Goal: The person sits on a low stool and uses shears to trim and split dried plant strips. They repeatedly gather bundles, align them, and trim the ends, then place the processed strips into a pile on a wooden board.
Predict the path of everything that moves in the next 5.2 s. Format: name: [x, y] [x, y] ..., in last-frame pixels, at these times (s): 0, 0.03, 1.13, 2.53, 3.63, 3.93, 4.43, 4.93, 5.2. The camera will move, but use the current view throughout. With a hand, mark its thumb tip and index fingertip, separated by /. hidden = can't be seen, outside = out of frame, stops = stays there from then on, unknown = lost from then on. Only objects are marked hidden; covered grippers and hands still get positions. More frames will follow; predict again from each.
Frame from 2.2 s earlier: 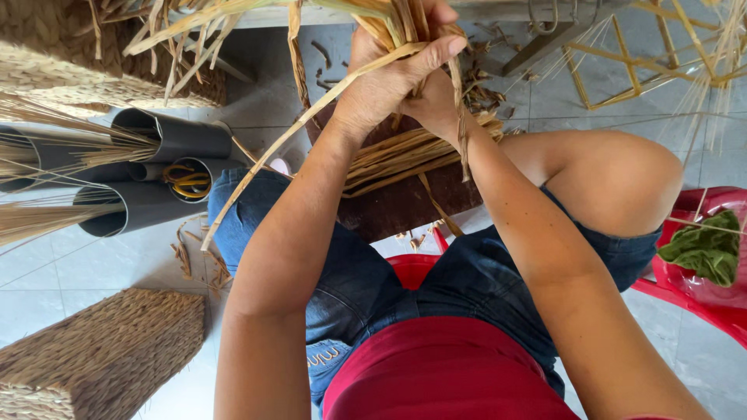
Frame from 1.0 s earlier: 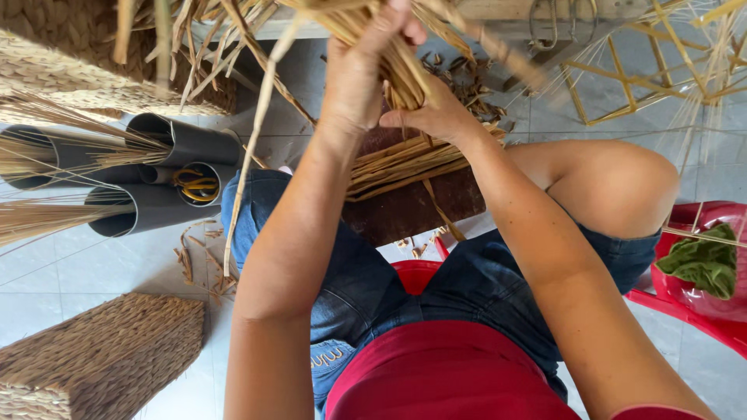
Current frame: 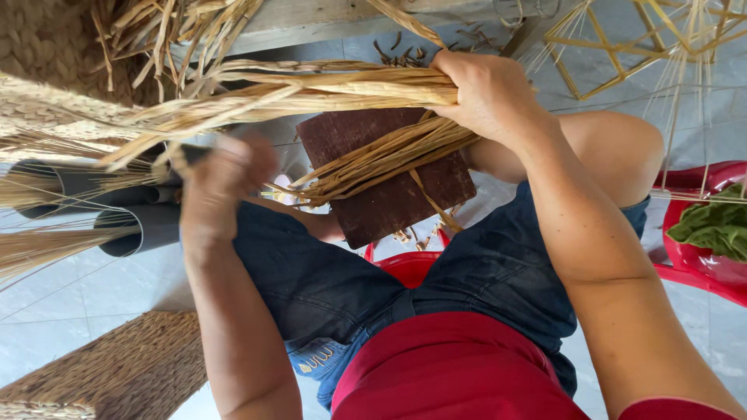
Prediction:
handful of dried plant strips: [327, 91] [333, 91] [394, 136] [412, 126] [397, 133] [392, 150] hidden hidden hidden
thick stack of aligned dried strips: [385, 157] [385, 157] [385, 157] [403, 146] [402, 147] [377, 156] stops
single flat brown plant strip: [416, 177] [416, 177] [416, 177] [416, 177] [416, 177] [416, 177] [426, 135] [392, 126] [419, 177]
left hand: [237, 144]/[258, 151] [258, 151]/[272, 154] [411, 133]/[416, 92] [413, 88]/[428, 65] [424, 137]/[420, 100] [428, 170]/[419, 112] [414, 156]/[423, 130] [419, 157]/[427, 137] [414, 165]/[413, 127]
right hand: [429, 103]/[443, 75] [430, 101]/[445, 76] [400, 125]/[401, 117] [419, 110]/[423, 94] [455, 119]/[454, 85] [456, 140]/[453, 108] [434, 103]/[460, 110] [379, 101]/[383, 84] [410, 152]/[404, 107]

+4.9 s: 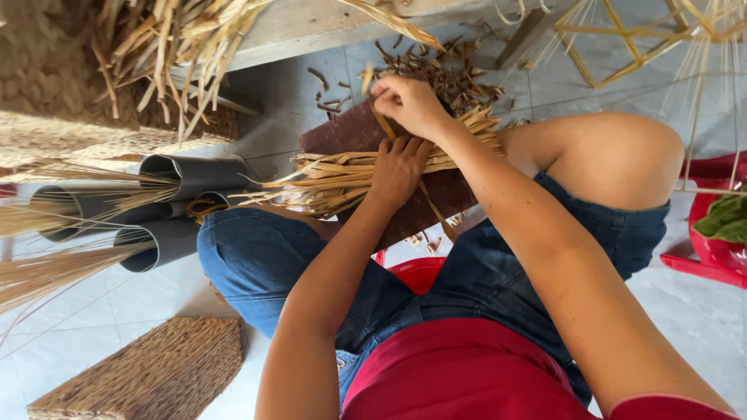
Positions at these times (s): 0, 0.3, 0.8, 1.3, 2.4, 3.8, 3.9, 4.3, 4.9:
single flat brown plant strip: [390, 133] [422, 185] stops
handful of dried plant strips: hidden hidden hidden hidden outside outside outside [443, 78] [388, 139]
left hand: [420, 159]/[428, 138] [417, 166]/[413, 128] [409, 119]/[387, 70] [296, 12]/outside outside unknown
right hand: [377, 104]/[381, 87] [411, 154]/[404, 109] [435, 167]/[426, 133] [440, 164]/[426, 137] [436, 161]/[422, 137] [395, 137]/[389, 98] [406, 114]/[374, 90] [424, 94]/[408, 69] [382, 204]/[374, 161]

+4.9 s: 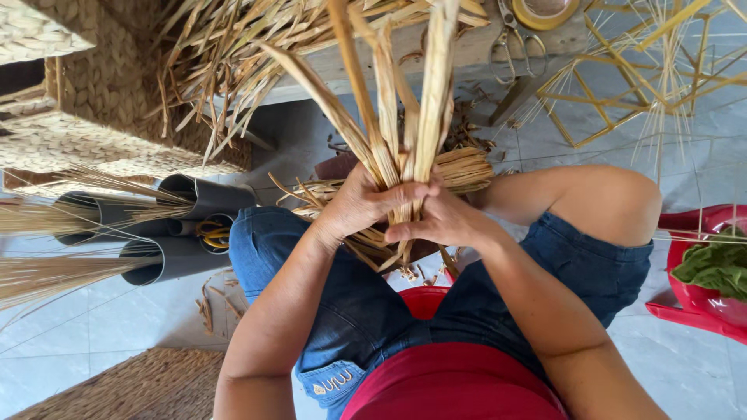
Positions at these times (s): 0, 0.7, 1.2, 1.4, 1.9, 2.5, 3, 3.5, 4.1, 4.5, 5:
handful of dried plant strips: [399, 169] [395, 201] [414, 236] [423, 237] [426, 229] [353, 184] [411, 221] [434, 225] [392, 203] [421, 214] [446, 216]
left hand: [422, 187]/[431, 164] [420, 236]/[424, 224] [432, 280]/[446, 253] [439, 283]/[454, 261] [431, 262]/[438, 251] [387, 212]/[384, 182] [442, 250]/[436, 221] [466, 266]/[459, 232] [426, 235]/[420, 212] [428, 260]/[433, 230] [424, 248]/[436, 233]
right hand: [390, 227]/[385, 188] [469, 175]/[479, 166] [475, 269]/[471, 180] [448, 266]/[466, 159] [462, 233]/[464, 196] [410, 265]/[405, 245] [507, 238]/[455, 192] [509, 235]/[452, 174] [448, 232]/[433, 203] [474, 223]/[465, 202] [463, 231]/[455, 207]

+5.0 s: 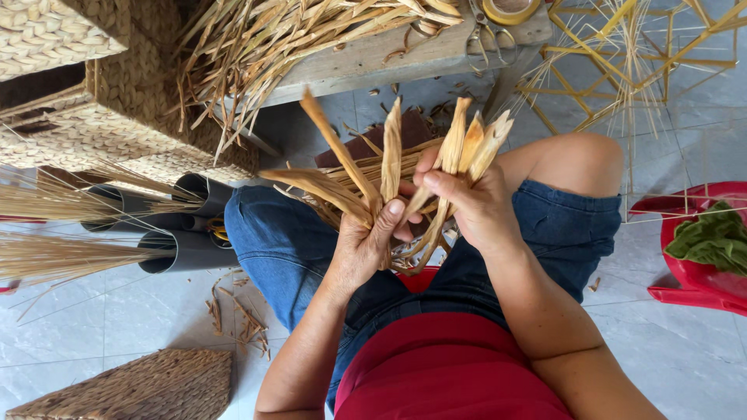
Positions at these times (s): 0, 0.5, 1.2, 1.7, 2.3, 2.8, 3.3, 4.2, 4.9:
handful of dried plant strips: [420, 181] [450, 189] [447, 187] [437, 185] [516, 135] [391, 172] [389, 178] hidden hidden
left hand: [400, 205]/[412, 196] [406, 220]/[415, 206] [394, 226]/[419, 210] [422, 229]/[425, 208] [357, 189]/[357, 155] [325, 195]/[311, 150] [423, 204]/[415, 145] [424, 186]/[411, 152] unknown
right hand: [428, 182]/[423, 164] [441, 171]/[432, 152] [446, 171]/[435, 141] [414, 202]/[407, 163] [654, 86]/[623, 84] [449, 141]/[450, 145] [456, 151]/[458, 147] [425, 163]/[427, 162] [426, 169]/[428, 168]

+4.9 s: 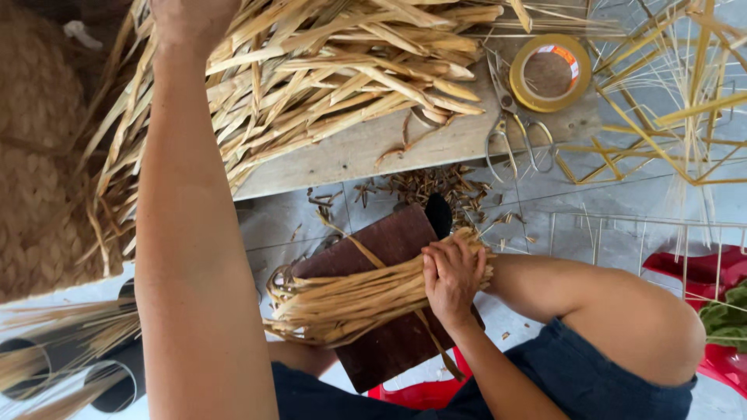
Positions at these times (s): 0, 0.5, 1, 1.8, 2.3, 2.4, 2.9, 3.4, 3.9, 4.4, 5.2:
handful of long dried plant strips: hidden hidden [18, 52] [64, 112] [140, 330] [162, 394] [336, 406] outside outside outside outside
right hand: [425, 256]/[426, 250] [425, 254]/[424, 250] [423, 245]/[423, 241] [421, 235]/[422, 233] [383, 284]/[379, 231] [383, 374]/[340, 279] [343, 366]/[321, 336] outside outside/[336, 396] outside outside

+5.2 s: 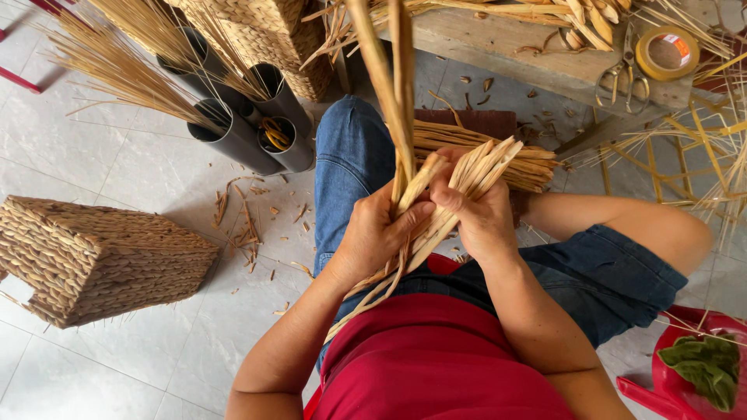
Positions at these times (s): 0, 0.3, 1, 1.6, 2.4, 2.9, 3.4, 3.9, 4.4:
handful of long dried plant strips: [426, 204] [428, 201] [436, 207] [455, 207] [455, 202] [455, 224] [440, 190] [475, 114] [457, 161]
left hand: [430, 206]/[422, 193] [429, 211]/[419, 193] [315, 164]/[304, 156] [386, 234]/[379, 230] [443, 240]/[436, 189] [459, 263]/[467, 220] [444, 216]/[438, 180] [398, 114]/[400, 96] [399, 172]/[409, 129]
right hand: [442, 190]/[441, 163] [435, 187]/[442, 169] [526, 140]/[519, 137] [501, 165]/[500, 134] [472, 172]/[474, 145] [558, 162]/[533, 113] [486, 196]/[495, 146] [551, 163]/[570, 152] [517, 201]/[520, 159]

